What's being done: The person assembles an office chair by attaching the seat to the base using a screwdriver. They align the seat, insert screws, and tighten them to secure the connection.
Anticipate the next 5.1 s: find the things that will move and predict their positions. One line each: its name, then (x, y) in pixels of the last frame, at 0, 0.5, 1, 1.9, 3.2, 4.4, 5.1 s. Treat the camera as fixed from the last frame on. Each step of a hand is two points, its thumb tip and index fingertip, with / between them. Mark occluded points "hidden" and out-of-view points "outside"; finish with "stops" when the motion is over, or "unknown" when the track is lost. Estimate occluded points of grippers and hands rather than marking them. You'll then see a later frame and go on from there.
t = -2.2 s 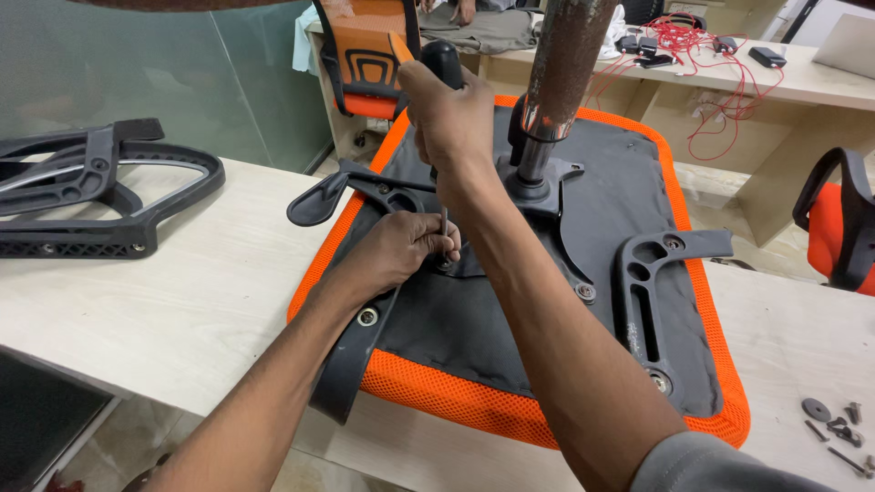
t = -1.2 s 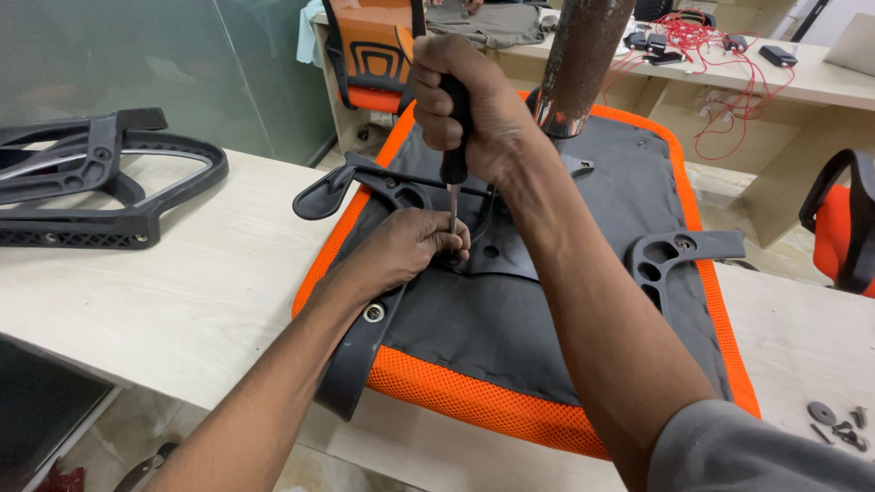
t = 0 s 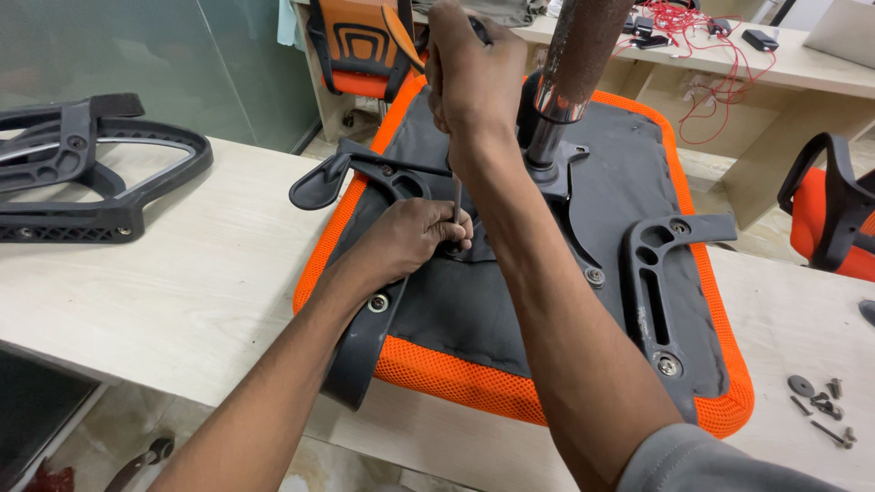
black-handled screwdriver: (461, 139) (455, 148) (459, 145) (642, 223) outside outside outside
left hand: (466, 227)/(461, 240) (467, 229)/(463, 239) (467, 230)/(465, 241) (511, 276)/(510, 235) outside/(820, 485) (793, 424)/(739, 403) (741, 428)/(594, 417)
right hand: (441, 15)/(439, 65) (445, 18)/(448, 64) outside/(461, 68) (839, 172)/(786, 183) outside (778, 321)/(745, 322) (695, 289)/(663, 283)

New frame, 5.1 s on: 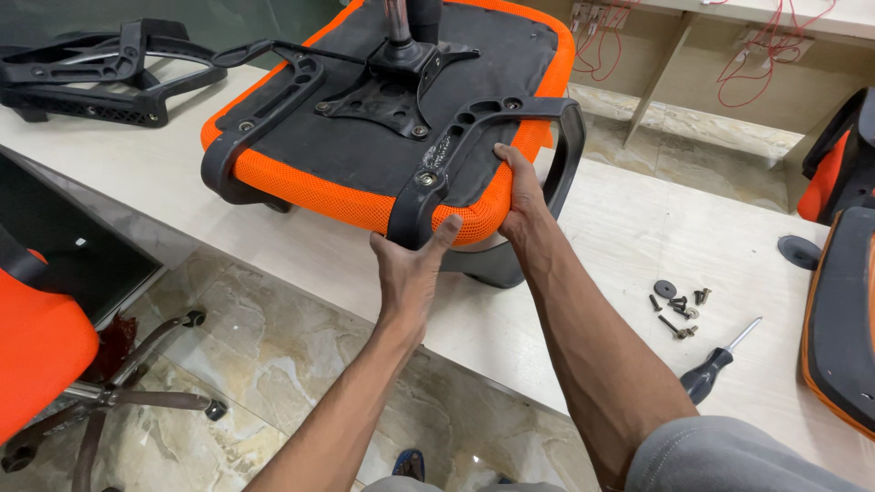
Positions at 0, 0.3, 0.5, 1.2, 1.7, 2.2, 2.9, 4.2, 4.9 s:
orange chair seat with armrests and base: (396, 109) (396, 105) (385, 103) (386, 116) (380, 110) (387, 110) (385, 113) (430, 118) (430, 118)
long dark bolt with metal washer: (674, 327) (674, 327) (674, 327) (674, 327) (674, 327) hidden hidden hidden (658, 318)
left hand: (456, 228)/(387, 234) (460, 248)/(382, 227) (439, 255)/(381, 232) (324, 255)/(289, 218) (295, 216)/(278, 224) (283, 214)/(265, 216) (243, 203)/(248, 203) (605, 287)/(611, 266) (581, 325)/(584, 308)
right hand: (497, 146)/(483, 145) (498, 147)/(484, 145) (488, 148)/(473, 145) (417, 171)/(419, 177) (565, 130)/(569, 135) (548, 71)/(551, 67) (548, 93)/(552, 96) (667, 261)/(666, 257) (658, 326)/(671, 318)

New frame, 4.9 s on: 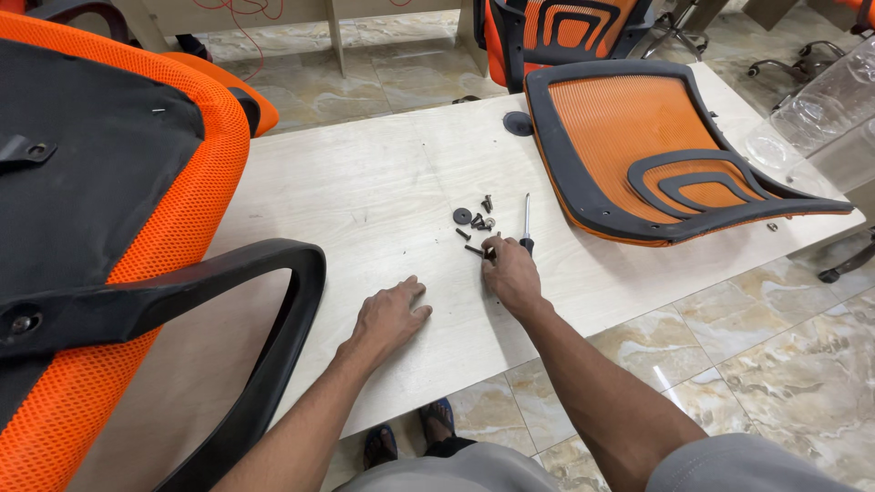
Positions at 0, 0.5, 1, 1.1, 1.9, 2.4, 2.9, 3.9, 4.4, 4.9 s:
round black plastic washer: (462, 216) (462, 216) (462, 216) (462, 216) (464, 221) (439, 212) (423, 220) (377, 233) (348, 240) (337, 246)
small dark screw: hidden hidden hidden hidden hidden hidden (472, 208) (382, 224) (352, 233) (349, 235)
left hand: (429, 310)/(421, 289) (467, 270)/(462, 245) (481, 270)/(481, 253) (482, 273)/(481, 256) (471, 230)/(461, 215) (447, 212)/(445, 209) (411, 210)/(422, 212) (374, 231)/(370, 221) (345, 239)/(343, 227) (336, 246)/(334, 231)
right hand: (484, 263)/(488, 248) (488, 263)/(488, 254) (496, 224)/(495, 217) (492, 228)/(490, 222) (488, 227)/(488, 227) (488, 226)/(490, 225) (476, 207)/(472, 202) (383, 224)/(378, 219) (351, 233)/(351, 224) (334, 231)/(357, 246)

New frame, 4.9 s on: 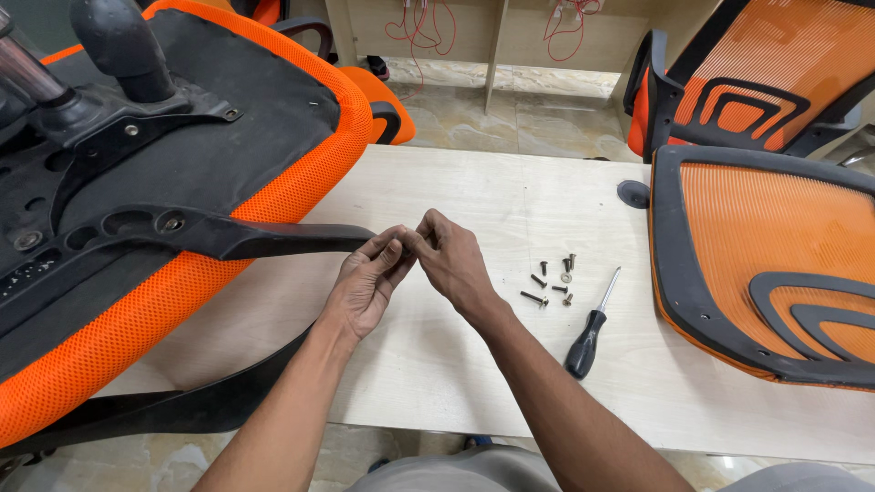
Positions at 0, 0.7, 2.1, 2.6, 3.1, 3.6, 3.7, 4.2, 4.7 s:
round black plastic washer: (403, 245) (406, 243) (418, 261) (416, 261) (411, 274) (416, 272) stops
small dark screw: (417, 238) (411, 239) (425, 261) (422, 260) (417, 272) (428, 266) stops
left hand: (402, 243)/(406, 231) (403, 240)/(407, 228) (421, 259)/(425, 250) (418, 257)/(423, 251) (411, 267)/(416, 265) (419, 267)/(425, 264) (423, 267)/(427, 262) (436, 278)/(429, 258) (433, 273)/(429, 259)
right hand: (404, 230)/(420, 250) (411, 233)/(424, 242) (426, 244)/(437, 277) (426, 251)/(430, 273) (419, 271)/(420, 274) (427, 266)/(429, 272) (427, 272)/(431, 274) (439, 267)/(437, 275) (439, 265)/(436, 278)

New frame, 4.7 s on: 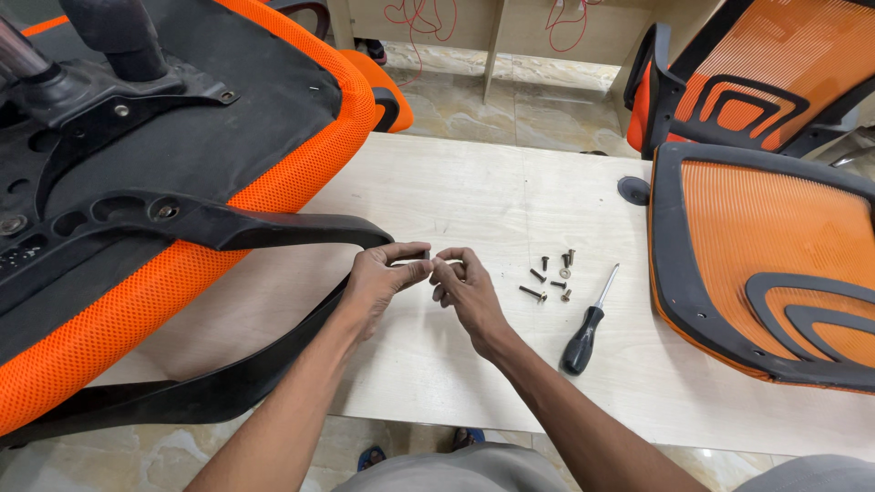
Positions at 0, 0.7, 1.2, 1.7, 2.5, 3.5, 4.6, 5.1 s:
left hand: (433, 266)/(428, 252) (430, 265)/(431, 256) (430, 268)/(431, 255) (428, 258)/(431, 253) (432, 259)/(434, 250) (433, 257)/(435, 247) (430, 252)/(434, 246) (423, 248)/(426, 240)
right hand: (438, 259)/(435, 271) (435, 248)/(433, 283) (435, 248)/(438, 283) (433, 262)/(435, 265) (436, 255)/(437, 259) (432, 254)/(435, 255) (434, 251)/(436, 253) (425, 248)/(428, 254)

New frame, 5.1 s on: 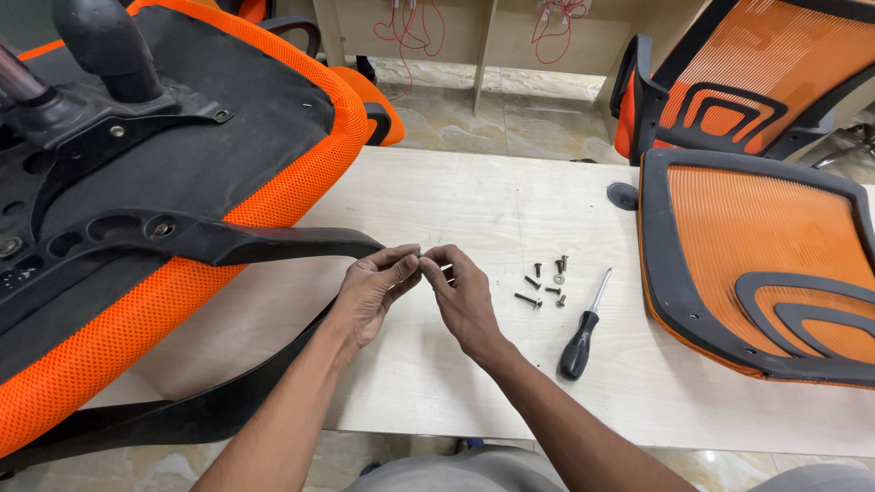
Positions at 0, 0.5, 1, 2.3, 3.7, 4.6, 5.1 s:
round black plastic washer: (413, 264) (414, 264) (423, 266) (427, 299) (423, 284) (435, 293) (436, 298)
small dark screw: (421, 260) (423, 266) (433, 266) (435, 292) hidden hidden hidden
left hand: (418, 259)/(421, 252) (428, 274)/(423, 258) (437, 282)/(434, 261) (433, 279)/(438, 297) (445, 275)/(414, 299) (449, 304)/(441, 281) (432, 277)/(434, 319)
right hand: (420, 259)/(423, 266) (425, 266)/(421, 273) (440, 265)/(432, 272) (433, 298)/(432, 292) (444, 274)/(422, 297) (447, 283)/(442, 311) (440, 277)/(441, 309)

